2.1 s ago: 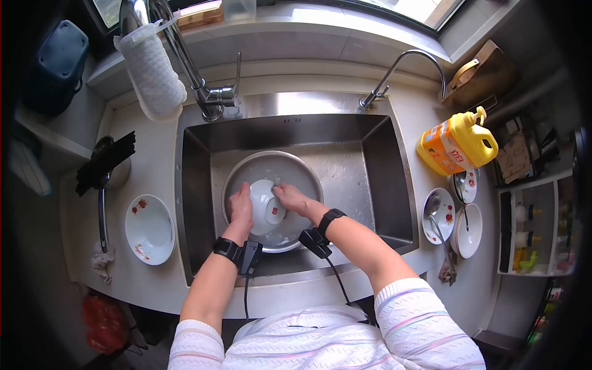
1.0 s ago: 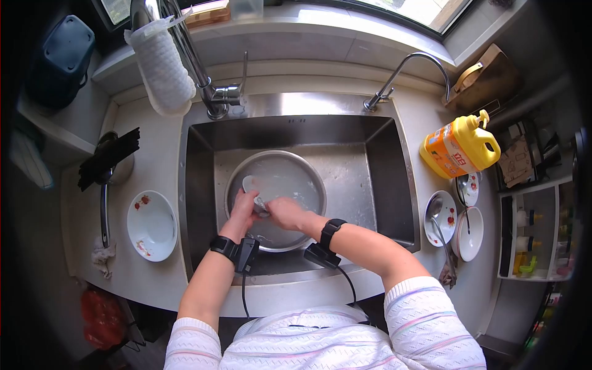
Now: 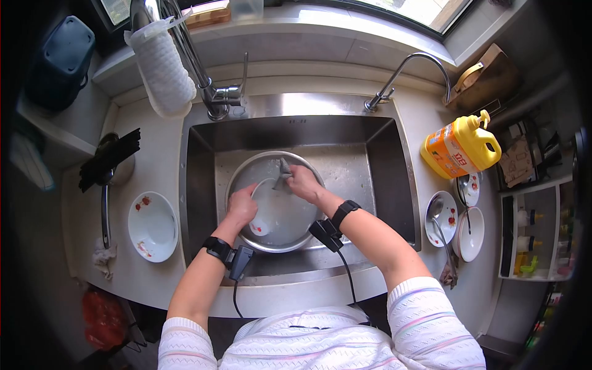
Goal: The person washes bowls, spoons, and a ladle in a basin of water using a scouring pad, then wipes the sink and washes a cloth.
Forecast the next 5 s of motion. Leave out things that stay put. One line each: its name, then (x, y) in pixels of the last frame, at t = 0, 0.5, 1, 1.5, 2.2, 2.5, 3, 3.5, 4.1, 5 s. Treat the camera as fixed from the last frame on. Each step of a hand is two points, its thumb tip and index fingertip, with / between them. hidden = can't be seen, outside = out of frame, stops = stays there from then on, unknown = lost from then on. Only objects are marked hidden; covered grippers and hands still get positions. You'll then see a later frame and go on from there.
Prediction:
white bowl with red flowers: (272, 206) (268, 198) (269, 192) (270, 202) (271, 210) (265, 213) (269, 197) (271, 192) (267, 202) (158, 208)
gray scouring pad: (282, 172) (292, 198) (263, 214) (281, 188) (288, 182) (272, 189) (290, 182) (298, 186) hidden hidden
left hand: (250, 198)/(256, 185) (250, 193)/(258, 179) (250, 189)/(250, 185) (260, 185)/(261, 195) (257, 194)/(257, 199) (249, 186)/(254, 195) (254, 183)/(257, 192) (248, 176)/(263, 186) (250, 201)/(251, 185) (137, 226)/(122, 203)
right hand: (290, 181)/(284, 175) (282, 200)/(283, 204) (268, 222)/(265, 214) (274, 202)/(275, 199) (284, 186)/(289, 185) (267, 210)/(267, 194) (282, 189)/(288, 183) (285, 189)/(282, 188) (295, 204)/(290, 201) (309, 212)/(303, 197)

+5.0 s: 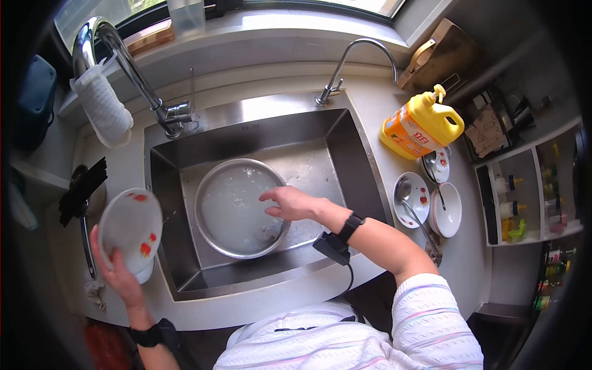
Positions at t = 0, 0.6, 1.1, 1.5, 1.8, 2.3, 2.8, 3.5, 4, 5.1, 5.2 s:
white bowl with red flowers: (130, 231) (119, 247) (127, 250) stops
white bowl with small red flowers: (412, 200) (412, 200) (412, 200) (412, 200) (411, 203) (252, 207) (222, 209) (238, 208) (234, 210) (226, 196) (230, 200)
gray scouring pad: hidden (271, 236) hidden hidden hidden hidden hidden hidden (233, 219) (246, 223) (255, 211)
long steel ladle: (413, 213) (412, 211) (419, 211) (457, 184) (445, 177) stops
left hand: (113, 250)/(97, 230) (114, 267)/(108, 257) (148, 246)/(135, 229) (394, 206)/(383, 196) (393, 204)/(396, 196) (233, 213)/(228, 194) (209, 213)/(202, 196) (225, 205)/(222, 199) (218, 203)/(219, 198) (212, 208)/(203, 184) (212, 210)/(207, 184)
right hand: (270, 214)/(264, 200) (421, 227)/(422, 216) (432, 234)/(431, 225) (465, 206)/(465, 197) (456, 192)/(454, 184) (381, 208)/(372, 200) (255, 225)/(248, 225) (231, 229)/(232, 228) (242, 232)/(239, 233) (237, 205)/(239, 214) (243, 196)/(248, 204)

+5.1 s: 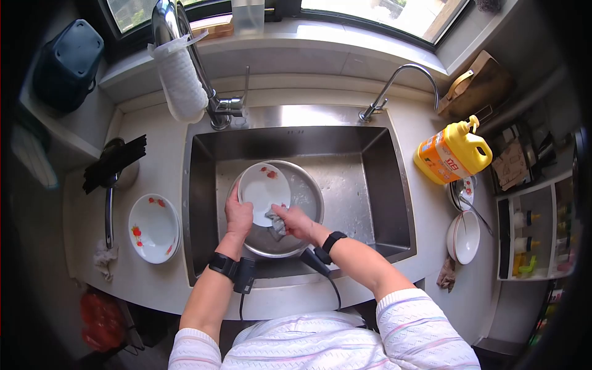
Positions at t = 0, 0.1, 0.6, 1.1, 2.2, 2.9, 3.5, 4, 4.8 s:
white bowl with small red flowers: (265, 193) (267, 198) (266, 199) (280, 221) (268, 212) (265, 207) (268, 201) (271, 202) (285, 231)
gray scouring pad: (277, 223) (288, 213) (291, 200) (270, 192) hidden (273, 216) (275, 208) (275, 209) (270, 203)
left hand: (248, 203)/(244, 178) (248, 205)/(247, 179) (248, 209)/(253, 192) (258, 219)/(271, 202) (261, 198)/(260, 197) (258, 204)/(255, 193) (260, 203)/(256, 190) (260, 203)/(260, 192) (268, 221)/(278, 205)
right hand: (273, 204)/(272, 213) (280, 196)/(283, 205) (282, 184)/(290, 190) (272, 202)/(284, 192) (278, 230)/(278, 230) (274, 227)/(271, 227) (281, 225)/(276, 220) (278, 223)/(272, 218) (278, 204)/(276, 198)

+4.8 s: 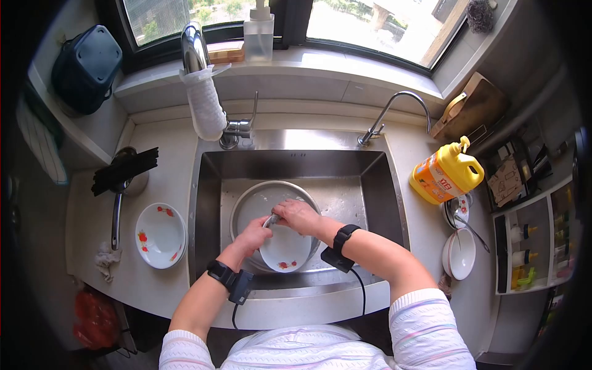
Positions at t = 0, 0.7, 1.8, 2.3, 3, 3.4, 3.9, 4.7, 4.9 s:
white bowl with small red flowers: (285, 245) (277, 233) (270, 226) (279, 243) (272, 228) (266, 232) (273, 230) (272, 219) (280, 226)
gray scouring pad: (272, 219) (267, 226) (280, 229) (268, 217) (274, 219) (281, 216) (291, 211) (286, 235) hidden
left hand: (270, 236)/(279, 222) (263, 220)/(262, 217) (256, 218)/(256, 210) (264, 229)/(269, 220) (259, 227)/(257, 215) (260, 214)/(260, 217) (254, 215)/(260, 220) (259, 216)/(261, 216) (276, 227)/(278, 223)
right hand: (280, 220)/(278, 214) (268, 235)/(262, 227) (287, 240)/(278, 234) (275, 216)/(269, 209) (279, 232)/(279, 224) (280, 244)/(276, 238) (285, 209)/(285, 215) (285, 242)/(287, 235) (283, 213)/(286, 220)

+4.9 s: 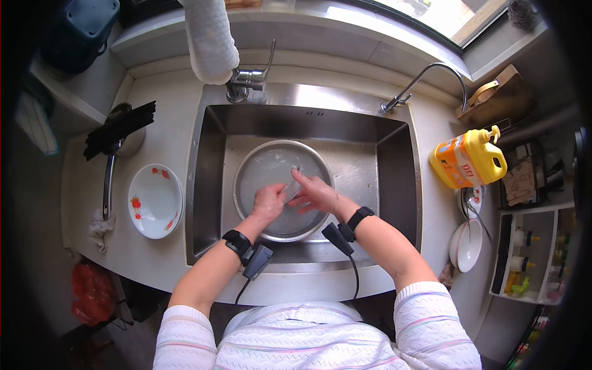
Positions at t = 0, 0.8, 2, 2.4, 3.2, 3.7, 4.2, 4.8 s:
white bowl with small red flowers: (288, 191) (247, 189) (152, 201) stops
gray scouring pad: hidden hidden hidden hidden hidden (299, 191) (277, 178) (275, 170)
long steel ladle: hidden (496, 225) (485, 211) (488, 223) (311, 195) (310, 202) stops
steel soup spoon: hidden (485, 223) (480, 208) (483, 221) (308, 195) (295, 222) stops
left hand: (285, 193)/(287, 188) (222, 189)/(223, 177) (118, 226)/(110, 215) (246, 213)/(247, 204) (273, 211)/(276, 208) (293, 192)/(302, 185) (272, 178)/(269, 171) (277, 176)/(269, 173)
right hand: (294, 178)/(295, 186) (324, 209)/(318, 183) (485, 223)/(484, 220) (493, 242)/(495, 242) (322, 216)/(323, 203) (317, 217)/(311, 209) (312, 221)/(305, 216) (316, 225)/(308, 222)

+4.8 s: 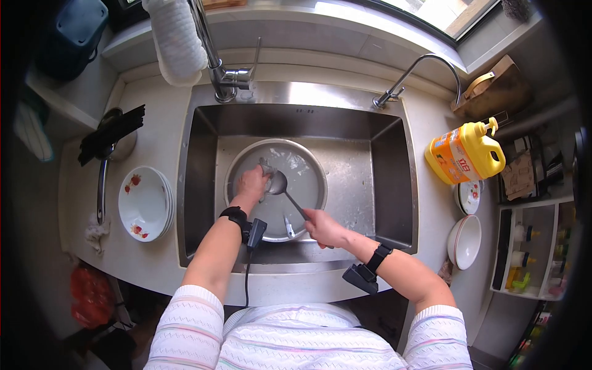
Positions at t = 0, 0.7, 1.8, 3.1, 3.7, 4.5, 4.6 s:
gray scouring pad: (265, 169) (274, 173) (302, 169) (293, 164) (283, 179) (269, 199) (268, 195)
long steel ladle: (293, 203) (292, 199) (261, 172) (255, 183) (130, 185) (135, 179) (135, 179)
steel soup spoon: (287, 222) (287, 222) hidden hidden hidden (269, 203) (270, 203)
left hand: (268, 175)/(260, 172) (274, 169)/(275, 175) (233, 199)/(242, 195) (216, 215)/(225, 207) (127, 214)/(129, 204) (270, 207)/(271, 216) (271, 199)/(275, 206)
right hand: (307, 224)/(299, 221) (316, 222)/(307, 206) (295, 187)/(295, 181) (296, 170)/(298, 170) (288, 210)/(286, 208) (275, 200)/(272, 198) (275, 201)/(270, 197)

